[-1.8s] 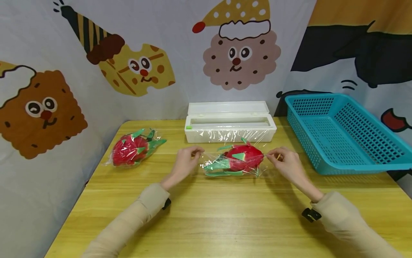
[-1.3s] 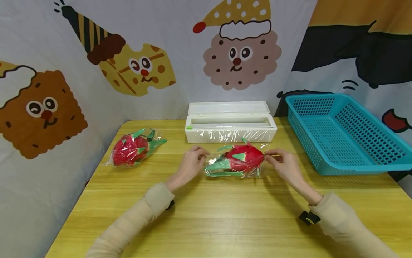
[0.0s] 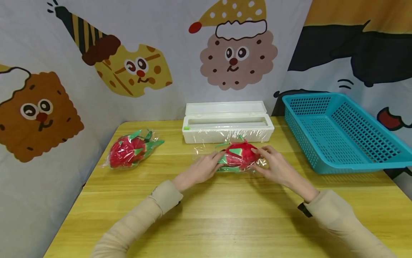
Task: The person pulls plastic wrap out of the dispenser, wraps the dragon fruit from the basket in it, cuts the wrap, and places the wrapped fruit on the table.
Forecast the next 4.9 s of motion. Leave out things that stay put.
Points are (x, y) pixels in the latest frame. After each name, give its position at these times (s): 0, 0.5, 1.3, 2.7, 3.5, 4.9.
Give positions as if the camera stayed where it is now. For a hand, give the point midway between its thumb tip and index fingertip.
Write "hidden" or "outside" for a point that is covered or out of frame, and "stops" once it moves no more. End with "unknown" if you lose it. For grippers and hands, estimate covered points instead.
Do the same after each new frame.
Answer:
red dragon fruit with green leaves: (238, 156) (233, 147) stops
clear plastic wrap sheet: (234, 155) (232, 146) stops
left hand: (227, 158) (221, 149) (220, 147) (196, 126) (190, 126) (192, 130)
right hand: (253, 159) (244, 146) (244, 144) (231, 126) (186, 133) (191, 132)

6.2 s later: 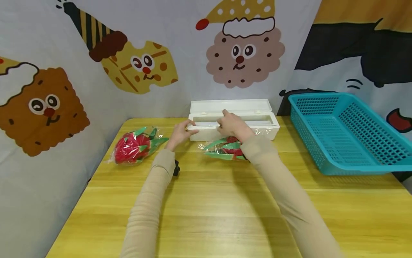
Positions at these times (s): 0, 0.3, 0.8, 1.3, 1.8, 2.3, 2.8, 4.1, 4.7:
red dragon fruit with green leaves: (230, 148) (230, 148) (230, 148) (230, 148) (230, 148) (230, 148) (238, 146) (239, 153) (240, 155)
clear plastic wrap sheet: (230, 146) (230, 146) (230, 146) (230, 146) (236, 142) (237, 145) (237, 146) (240, 152) (241, 154)
left hand: (198, 129) (197, 129) (198, 129) (198, 129) (200, 128) (206, 140) (212, 148) (211, 152) (211, 147)
right hand: (221, 128) (243, 122) (266, 128) (272, 129) (271, 130) (267, 136) (262, 140) (263, 145) (263, 144)

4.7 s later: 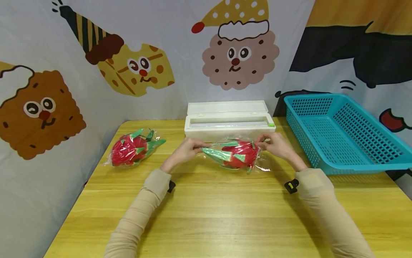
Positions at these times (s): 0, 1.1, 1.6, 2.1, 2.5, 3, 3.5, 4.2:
left hand: (207, 148) (204, 148) (210, 152) (211, 150) (213, 147) (211, 146) (216, 146) (218, 152)
right hand: (260, 145) (255, 152) (255, 151) (255, 149) (254, 146) (253, 145) (253, 142) (246, 149)

